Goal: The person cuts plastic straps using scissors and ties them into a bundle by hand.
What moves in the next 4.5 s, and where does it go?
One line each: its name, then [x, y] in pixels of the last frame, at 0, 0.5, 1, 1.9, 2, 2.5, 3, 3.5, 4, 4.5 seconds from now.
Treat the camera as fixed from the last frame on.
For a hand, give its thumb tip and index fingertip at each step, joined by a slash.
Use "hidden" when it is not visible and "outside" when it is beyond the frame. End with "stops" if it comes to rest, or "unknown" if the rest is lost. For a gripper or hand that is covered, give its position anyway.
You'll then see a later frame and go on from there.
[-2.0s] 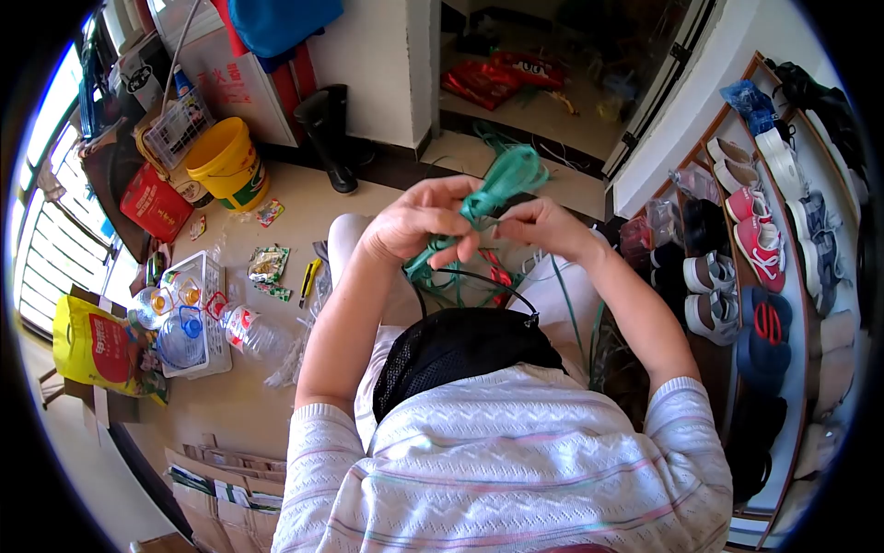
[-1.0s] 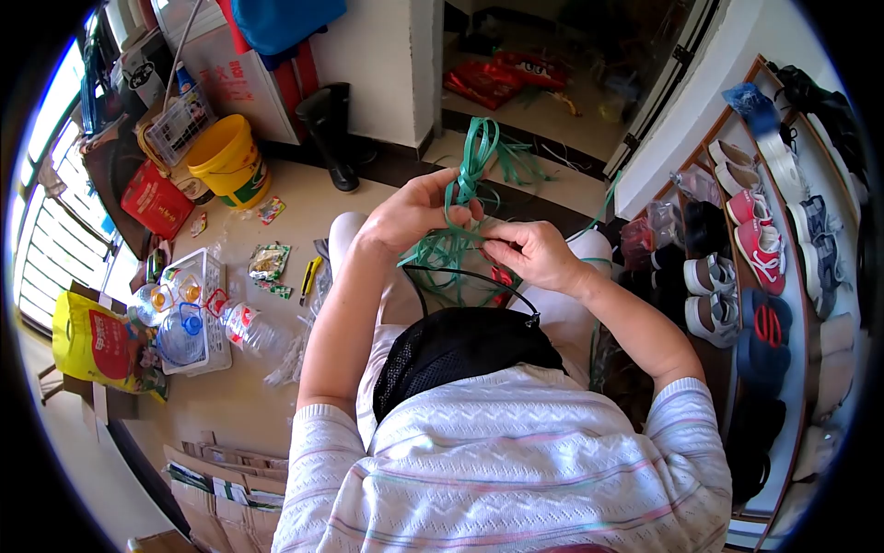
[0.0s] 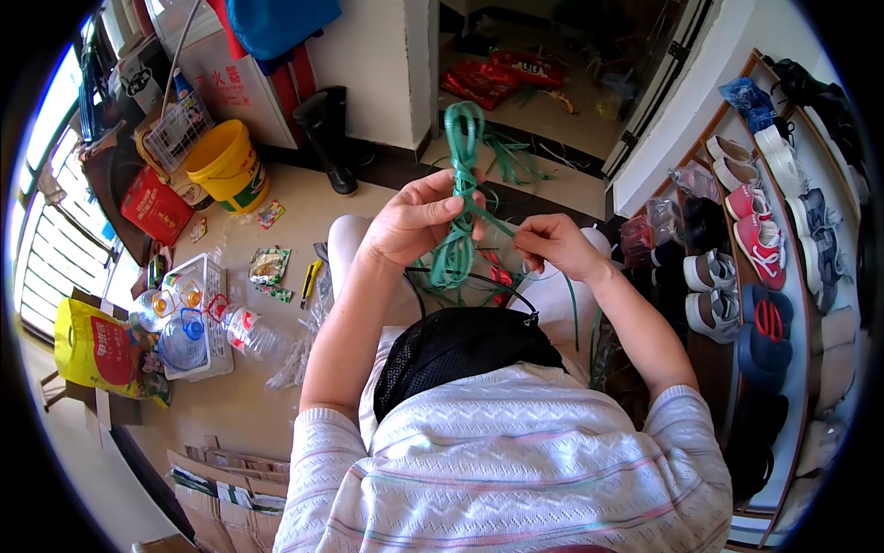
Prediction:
green plastic strap bundle: [463, 196] [449, 178] [446, 200] [462, 210] [466, 212] [446, 193] [475, 221] [497, 217] [498, 211] [497, 206]
left hand: [456, 196]/[476, 175] [446, 164]/[437, 159] [461, 207]/[456, 188] [474, 216]/[471, 196] [473, 218]/[477, 199] [462, 195]/[454, 182] [483, 230]/[492, 207] [495, 215]/[512, 190] [497, 207]/[515, 197] [492, 206]/[501, 178]
right hand: [516, 237]/[517, 251] [457, 244]/[452, 267] [522, 184]/[520, 198] [522, 181]/[524, 192] [518, 184]/[520, 195] [448, 267]/[458, 274] [508, 200]/[513, 206] [537, 178]/[539, 178] [550, 166]/[544, 184] [521, 215]/[523, 228]

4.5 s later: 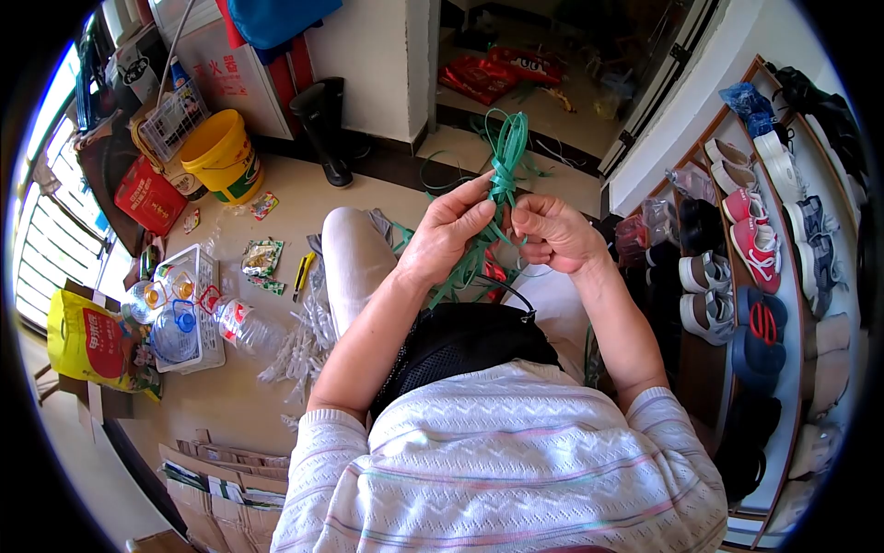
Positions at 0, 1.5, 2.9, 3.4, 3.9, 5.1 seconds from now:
green plastic strap bundle: [499, 200] [504, 204] [501, 202] [504, 205] [507, 211] [259, 320]
left hand: [493, 201]/[502, 172] [489, 210]/[507, 187] [489, 211]/[504, 191] [492, 212]/[505, 191] [487, 206]/[513, 204] [280, 304]/[281, 296]
right hand: [523, 211]/[524, 224] [517, 211]/[515, 226] [519, 212]/[522, 238] [532, 209]/[525, 220] [526, 204]/[524, 218] [571, 212]/[562, 211]

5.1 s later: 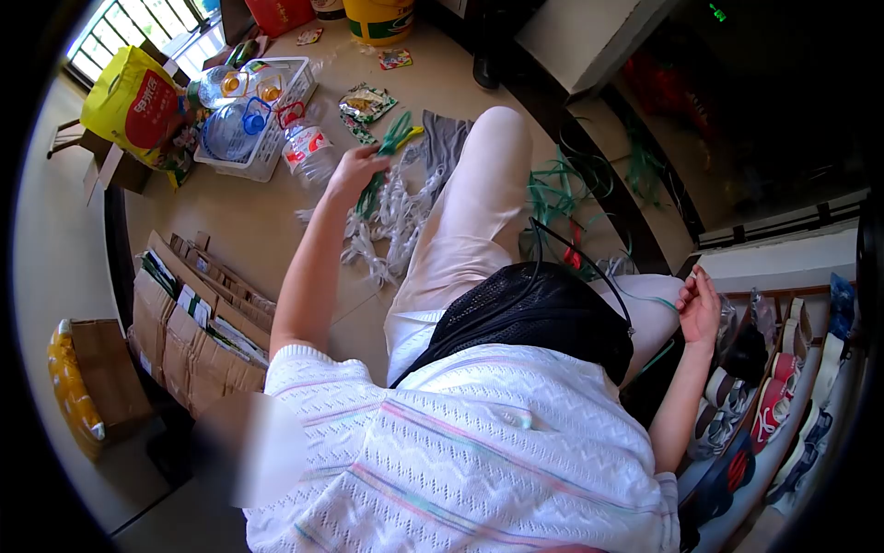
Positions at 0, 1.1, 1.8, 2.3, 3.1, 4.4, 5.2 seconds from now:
green plastic strap bundle: [378, 166] hidden hidden hidden [394, 234] stops
long green plastic strap: [660, 300] [659, 312] [753, 196] [712, 152] [796, 141] [677, 180] [726, 164]
left hand: [388, 160]/[391, 152] [568, 122]/[569, 117] [535, 122]/[533, 117] [759, 184]/[752, 180] outside outside [644, 26]/[640, 34]
right hand: [703, 273]/[697, 265] [674, 306]/[674, 299] [769, 210]/[769, 206] [764, 185]/[766, 180] [831, 289]/[824, 281] [776, 327]/[771, 330] [781, 311]/[772, 313]

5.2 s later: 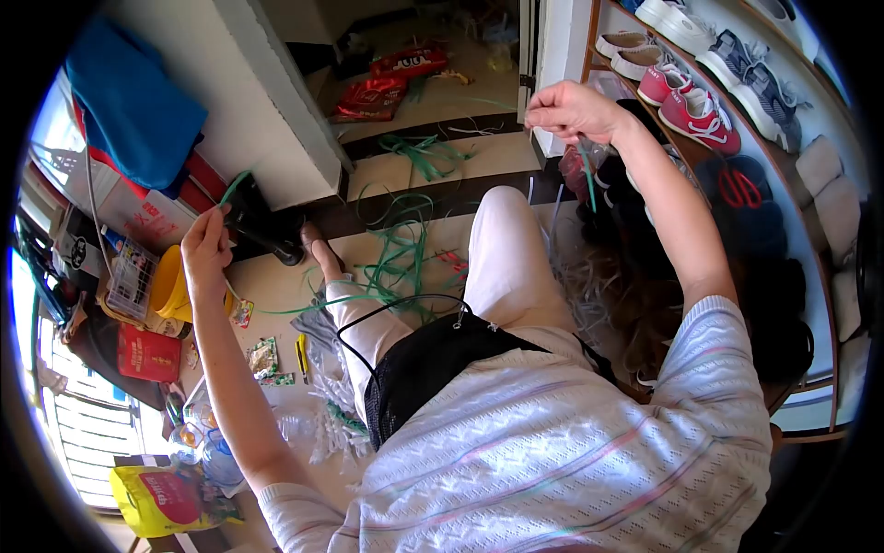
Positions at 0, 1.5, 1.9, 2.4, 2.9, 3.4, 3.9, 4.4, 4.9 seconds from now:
long green plastic strap: [380, 127] [365, 141] [387, 163] [390, 168] [395, 173] [403, 180] [379, 199] [371, 194] [368, 169]
left hand: [216, 211]/[227, 207] [346, 149]/[367, 139] [372, 210]/[389, 214] [352, 206]/[387, 211] [357, 203]/[395, 217] [390, 216]/[412, 227] [387, 214]/[383, 224] [336, 173]/[341, 164] [347, 146]/[336, 130]
right hand: [528, 118]/[532, 128] [354, 182]/[356, 193] [398, 114]/[394, 122] [412, 110]/[405, 121] [417, 114]/[408, 125] [419, 121]/[411, 130] [379, 198]/[360, 169] [361, 197]/[361, 208] [360, 139]/[350, 158]

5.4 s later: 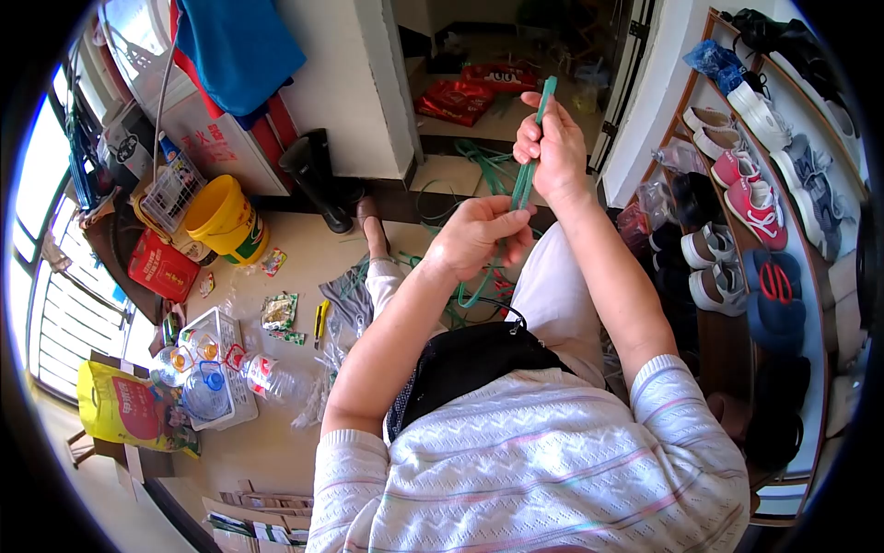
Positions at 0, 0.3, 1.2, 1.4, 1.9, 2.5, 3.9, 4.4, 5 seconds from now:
long green plastic strap: [528, 169] [508, 162] [465, 197] [479, 215] [520, 179] [484, 204] [494, 162] [486, 196] [481, 195]
left hand: [523, 210]/[532, 213] [478, 201]/[485, 201] [458, 158]/[469, 134] [447, 155]/[453, 143] [529, 213]/[521, 213] [490, 214]/[482, 212] [479, 207]/[465, 219] [482, 199]/[473, 203] [458, 143]/[468, 144]
right hand: [549, 97]/[524, 97] [553, 111]/[536, 101] [458, 187]/[455, 194] [459, 181]/[449, 206] [537, 102]/[528, 135] [490, 203]/[498, 203] [575, 90]/[581, 72] [499, 210]/[510, 201] [452, 201]/[454, 209]

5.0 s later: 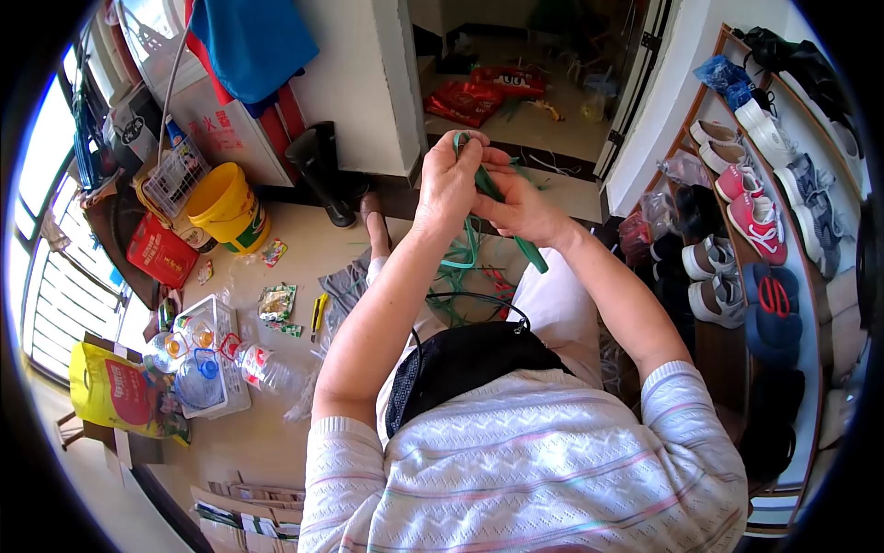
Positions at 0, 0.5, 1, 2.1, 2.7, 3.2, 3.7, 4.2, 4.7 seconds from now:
long green plastic strap: [495, 194] [509, 200] [532, 178] [492, 203] [493, 193] [489, 201] [528, 180] [484, 208] [466, 204]
left hand: [475, 141]/[485, 142] [515, 147]/[501, 129] [512, 214]/[498, 223] [491, 138]/[484, 133] [470, 178]/[483, 145] [491, 182]/[503, 146] [517, 223]/[507, 237] [480, 228]/[474, 209] [463, 170]/[462, 148]
right hand: [466, 198]/[467, 206] [485, 166]/[486, 185] [574, 110]/[563, 110] [463, 225]/[465, 217] [463, 203]/[461, 203] [460, 207]/[459, 210] [537, 123]/[529, 133] [498, 220]/[505, 216] [453, 225]/[457, 233]

